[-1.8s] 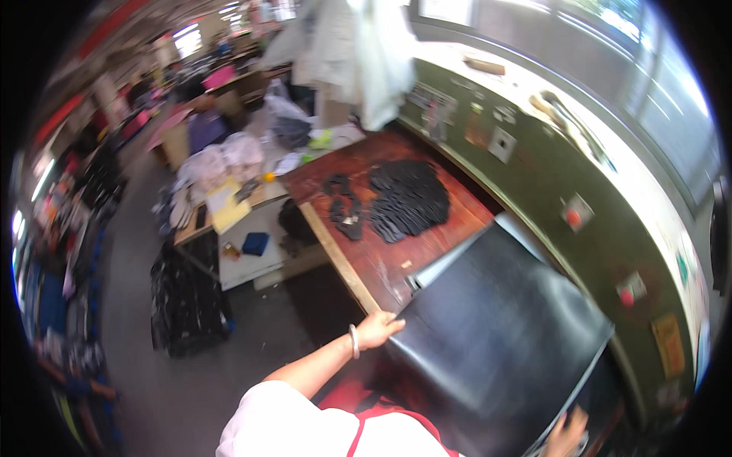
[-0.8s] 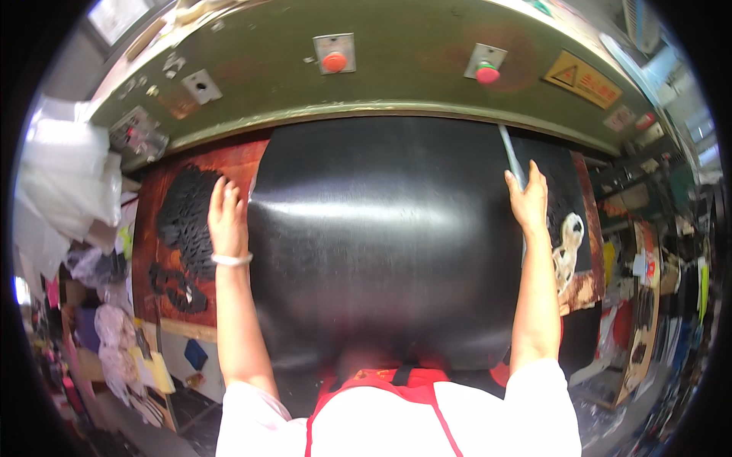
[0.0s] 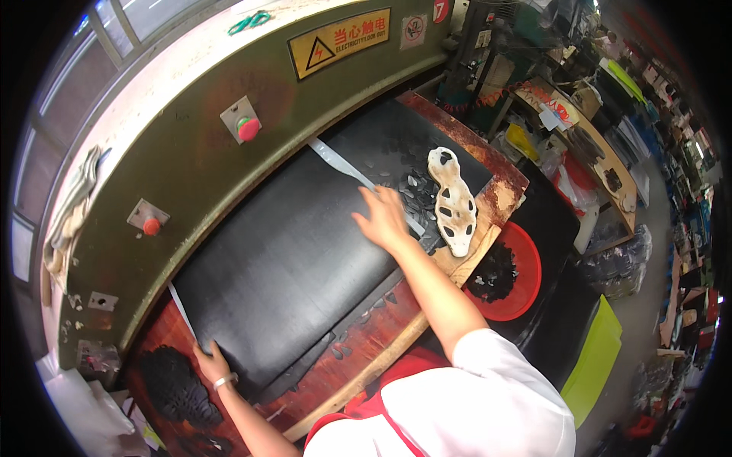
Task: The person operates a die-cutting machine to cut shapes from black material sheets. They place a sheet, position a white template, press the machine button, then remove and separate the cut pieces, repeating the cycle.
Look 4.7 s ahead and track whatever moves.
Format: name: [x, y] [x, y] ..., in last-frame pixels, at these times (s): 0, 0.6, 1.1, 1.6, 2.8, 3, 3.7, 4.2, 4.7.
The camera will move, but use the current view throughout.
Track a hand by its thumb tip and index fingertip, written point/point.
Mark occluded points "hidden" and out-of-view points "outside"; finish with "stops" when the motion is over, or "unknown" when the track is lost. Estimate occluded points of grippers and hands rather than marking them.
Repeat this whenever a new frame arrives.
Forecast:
large black material sheet: [286, 268] [293, 261] [296, 260] [276, 276] [236, 248] [232, 240] [232, 240] [241, 266] [254, 273]
white sole-shaped cutting template: [453, 201] [449, 190] [455, 195] [437, 187] [187, 273] [187, 273] [187, 273] [203, 297] [198, 317]
red-brown wooden sliding table: [337, 308] [337, 308] [337, 308] [337, 308] [264, 316] [264, 302] [218, 298] [277, 342] [277, 342]
left hand: [211, 344]/[199, 344] [225, 370]/[212, 369] [222, 371]/[210, 371] [233, 364]/[220, 366] [221, 329]/[209, 323] [227, 319]/[221, 314] [234, 300]/[233, 303] [233, 325]/[225, 321] [255, 346]/[248, 342]
right hand: [363, 213]/[371, 190] [443, 231]/[464, 194] [492, 204]/[451, 201] [463, 186]/[444, 176] [273, 174]/[274, 165] [283, 120]/[289, 128] [308, 227]/[312, 222] [241, 300]/[218, 266] [255, 328]/[245, 281]

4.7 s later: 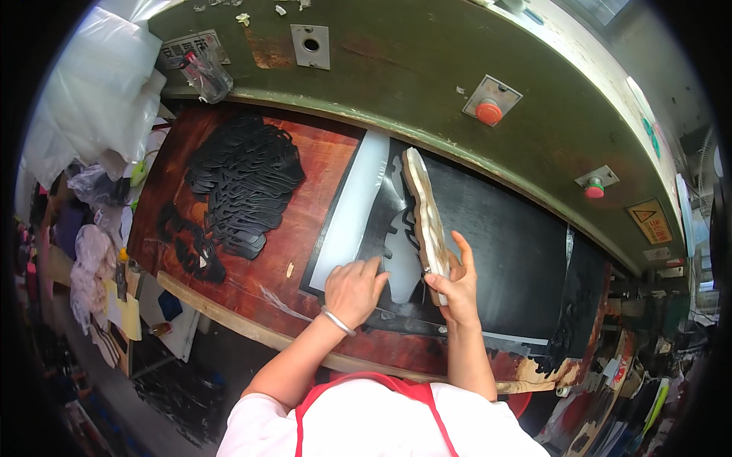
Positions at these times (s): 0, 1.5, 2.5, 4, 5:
large black material sheet: [475, 246] [475, 249] [459, 203] [475, 254] [459, 258]
white sole-shaped cutting template: [427, 223] [457, 223] hidden [443, 246] [484, 245]
red-brown wooden sliding table: [360, 274] [360, 274] [425, 237] [390, 280] [390, 280]
left hand: [382, 274]/[380, 262] [392, 286]/[380, 288] [389, 221]/[385, 223] [398, 207]/[399, 181] [396, 275]/[397, 244]
right hand: [423, 277]/[451, 232] [433, 276]/[460, 256] [559, 196]/[595, 210] [556, 311]/[567, 307] [480, 291]/[499, 261]

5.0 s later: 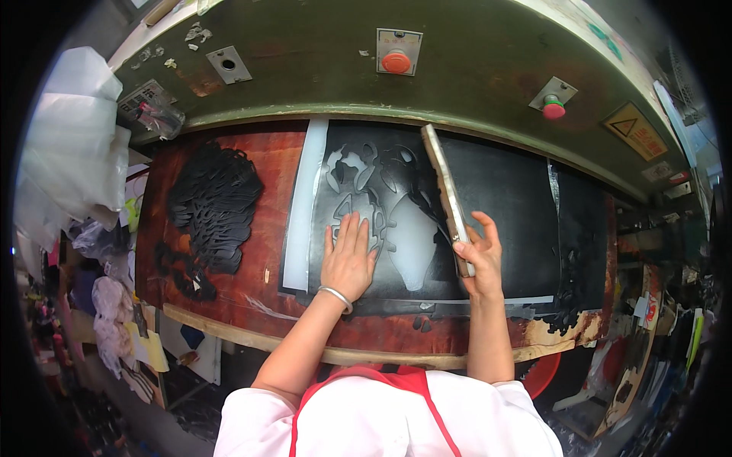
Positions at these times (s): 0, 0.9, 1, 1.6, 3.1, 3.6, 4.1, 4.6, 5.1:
large black material sheet: [435, 223] [436, 219] [437, 215] [425, 162] [433, 218] [438, 232] [454, 229] [450, 209] [446, 165]
white sole-shaped cutting template: [447, 200] [463, 200] [463, 198] [469, 141] [474, 203] [506, 218] [555, 223] [504, 200] [506, 160]
red-brown wooden sliding table: [377, 263] [377, 263] [377, 263] [399, 230] [386, 281] [386, 281] [386, 281] [397, 270] [393, 246]
left hand: [371, 252]/[364, 221] [399, 262]/[410, 241] [399, 259]/[409, 238] [375, 206]/[375, 194] [399, 283]/[406, 271] [483, 290]/[472, 291] [475, 277]/[478, 267] [422, 286]/[426, 276] [406, 237]/[407, 230]
right hand: [451, 248]/[471, 214] [451, 257]/[475, 225] [451, 254]/[476, 220] [529, 111]/[579, 117] [470, 263]/[498, 211] [518, 252]/[517, 219] [544, 282]/[562, 234] [488, 251]/[524, 214] [537, 108]/[585, 110]

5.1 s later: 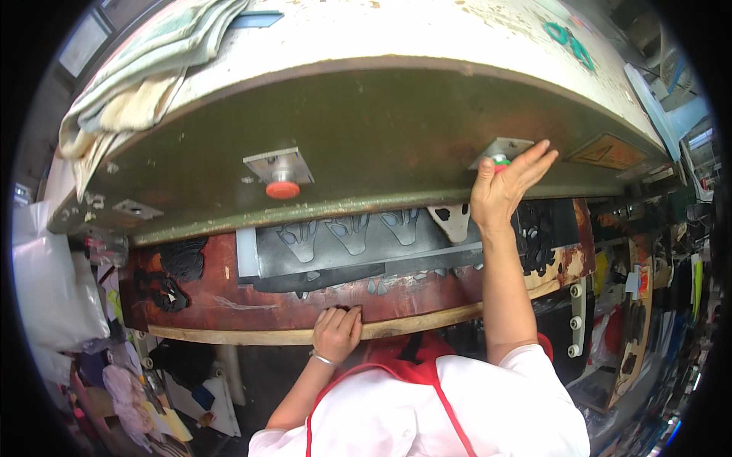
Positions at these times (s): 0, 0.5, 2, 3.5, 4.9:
large black material sheet: [372, 238] [372, 238] [372, 238] [357, 268] [399, 329]
white sole-shaped cutting template: [451, 221] [451, 221] [451, 221] [446, 247] [527, 286]
red-brown wooden sliding table: [360, 291] [374, 261] [373, 235] [378, 315] [378, 315]
left hand: [359, 314]/[358, 308] [337, 285]/[339, 279] [428, 286]/[427, 278] [425, 292]/[416, 271] [439, 361]/[437, 359]
right hand: [481, 157]/[543, 144] [470, 252]/[519, 228] [447, 388]/[440, 383] [446, 291]/[472, 257] [509, 331]/[538, 293]

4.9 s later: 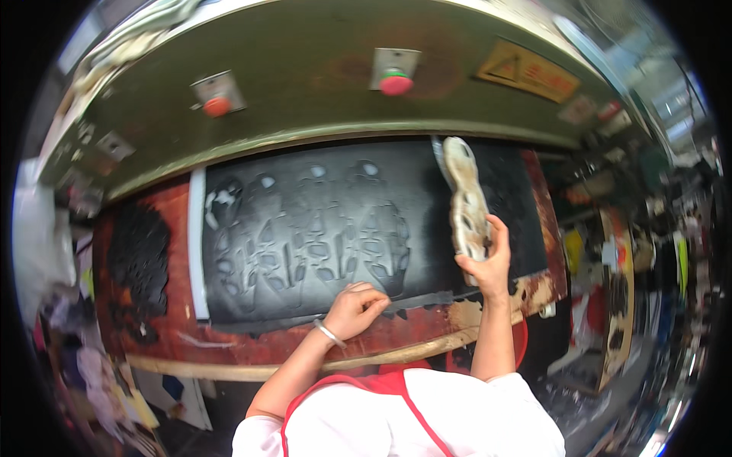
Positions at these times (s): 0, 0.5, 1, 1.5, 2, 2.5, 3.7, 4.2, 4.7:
large black material sheet: [326, 234] [348, 235] [344, 236] [327, 208] [327, 208] [327, 208] [292, 241] [312, 225] [394, 209]
white sole-shaped cutting template: [467, 208] [428, 206] [433, 217] [427, 217] hidden hidden [425, 152] [555, 221] [508, 246]
red-brown wooden sliding table: [326, 280] [326, 280] [336, 301] [330, 309] [328, 301] [330, 287] [333, 271] stops
left hand: [385, 304]/[385, 303] [388, 315]/[387, 310] [372, 317]/[375, 314] [313, 355]/[313, 352] [304, 305]/[303, 296] [306, 310]/[302, 299] [216, 258]/[221, 274] [217, 293]/[205, 292] [435, 296]/[454, 284]
right hand: [458, 260]/[483, 218] [423, 259]/[448, 216] [423, 267]/[462, 231] [416, 239]/[454, 204] [386, 159]/[451, 144] [382, 292]/[385, 281] [435, 224]/[449, 193] [542, 240]/[551, 228] [488, 280]/[518, 249]

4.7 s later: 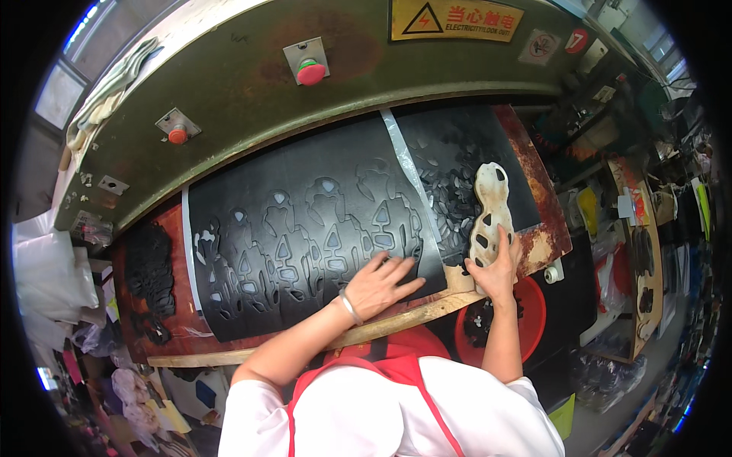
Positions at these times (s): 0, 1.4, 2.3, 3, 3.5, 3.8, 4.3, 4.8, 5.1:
large black material sheet: [311, 228] [307, 245] [306, 236] [288, 259] [293, 273] [268, 269] [277, 268] [274, 275] [257, 273]
white sole-shaped cutting template: [492, 223] [494, 239] stops
black cut-out shoe pieces: [391, 217] [343, 199] [272, 181] [338, 249] [286, 238] [335, 249] [201, 165] [139, 159] [294, 258]
left hand: [404, 291]/[422, 277] [307, 179]/[323, 180] [223, 176]/[229, 179] [368, 314]/[371, 296] [226, 200]/[239, 196] [314, 254]/[329, 249] [148, 154]/[158, 151] [112, 149]/[119, 142] [337, 319]/[336, 302]
right hand: [471, 263]/[502, 226] [444, 257]/[452, 233] [434, 235]/[434, 242] [396, 294]/[390, 299] [393, 305]/[395, 289] [335, 288]/[356, 282] [400, 258]/[392, 276] [358, 295]/[365, 295] [355, 293]/[357, 299]

